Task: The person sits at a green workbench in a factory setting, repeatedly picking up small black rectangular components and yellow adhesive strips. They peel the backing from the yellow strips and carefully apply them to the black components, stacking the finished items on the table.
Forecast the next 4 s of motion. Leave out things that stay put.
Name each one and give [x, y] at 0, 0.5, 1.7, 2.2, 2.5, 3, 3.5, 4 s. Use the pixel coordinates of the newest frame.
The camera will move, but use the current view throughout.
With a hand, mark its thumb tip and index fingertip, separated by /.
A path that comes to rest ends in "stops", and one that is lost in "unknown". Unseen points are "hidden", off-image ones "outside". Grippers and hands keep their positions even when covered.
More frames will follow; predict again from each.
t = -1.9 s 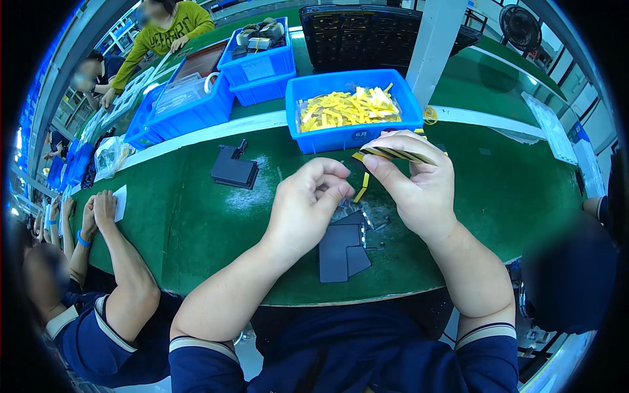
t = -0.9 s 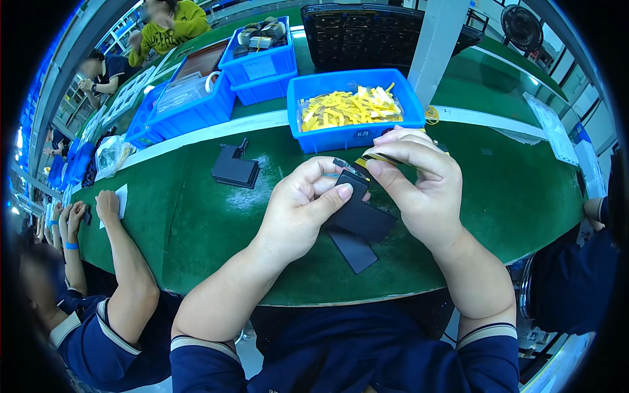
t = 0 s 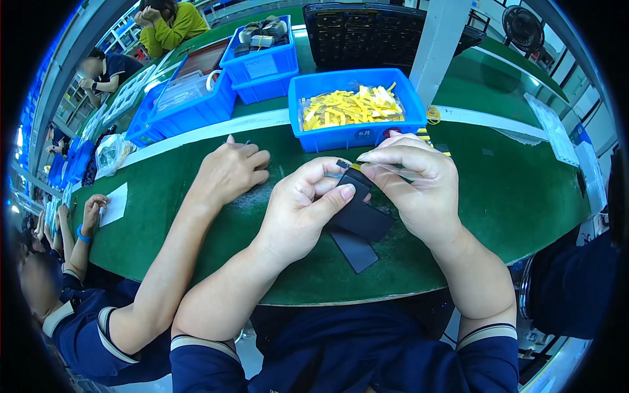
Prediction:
sheet of yellow and black adhesive strips: [385, 167] [379, 169] [346, 137] [348, 138] [345, 135] [349, 140] [355, 147] [357, 144]
black L-shaped component: [358, 211] [359, 213] [356, 192] [356, 192] [356, 191] [359, 193] [360, 202] [360, 203]
left hand: [351, 188]/[354, 173] [348, 193]/[347, 177] [340, 179]/[338, 168] [342, 183]/[337, 170] [340, 179]/[337, 167] [343, 179]/[341, 169] [346, 184]/[346, 169] [346, 185]/[347, 174]
right hand: [370, 173]/[368, 160] [360, 178]/[368, 168] [395, 147]/[397, 134] [389, 150]/[390, 135] [385, 154]/[384, 139] [385, 155]/[386, 153] [385, 156]/[372, 141] [381, 165]/[374, 149]

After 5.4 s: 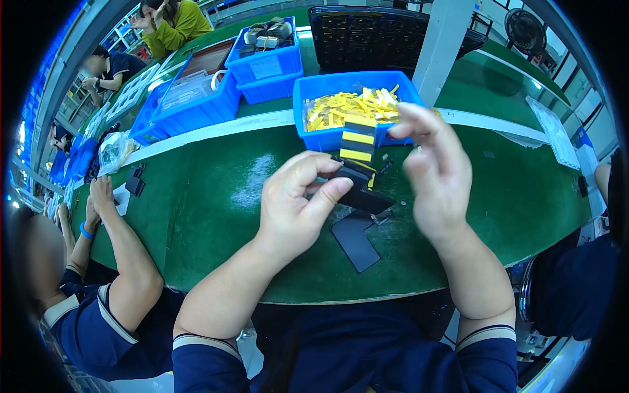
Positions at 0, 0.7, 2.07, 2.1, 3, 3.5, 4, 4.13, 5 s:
sheet of yellow and black adhesive strips: [358, 140] [386, 141] [375, 159] [375, 160] [388, 158] [388, 158] [379, 155] [384, 153] [353, 141]
black L-shaped component: [360, 193] [243, 168] stops
black L-shaped component: [354, 240] [354, 240] [362, 208] [362, 208] [364, 212] [366, 215] [358, 201] [357, 202] [362, 185]
left hand: [344, 182]/[336, 171] [230, 142]/[213, 127] [356, 192]/[354, 185] [353, 183]/[355, 177] [356, 191]/[359, 179] [361, 195]/[358, 181] [349, 182]/[350, 171] [349, 182]/[352, 175] [345, 182]/[339, 164]
right hand: [394, 149]/[400, 123] [378, 150]/[374, 149] [382, 167]/[379, 154] [382, 169]/[377, 156] [380, 167]/[376, 154] [366, 179]/[369, 160] [376, 175]/[376, 152] [382, 174]/[384, 155] [388, 153]/[392, 136]

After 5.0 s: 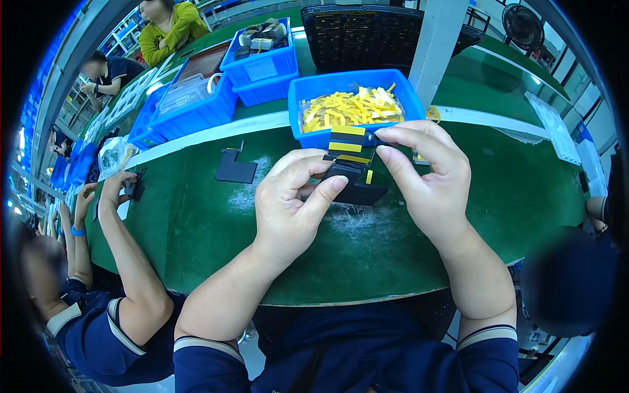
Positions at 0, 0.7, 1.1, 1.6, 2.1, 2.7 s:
sheet of yellow and black adhesive strips: [348, 142] [343, 142] [345, 142] [353, 148] [352, 146] [362, 157]
left hand: [340, 184]/[334, 165] [339, 178]/[334, 166] [340, 178]/[337, 167] [344, 185]/[346, 173] [342, 183]/[341, 170] [351, 192]/[347, 177]
right hand: [383, 154]/[387, 136] [382, 151]/[380, 148] [379, 158]/[380, 156] [379, 161]/[371, 149] [377, 164]/[373, 142] [366, 186]/[371, 176]

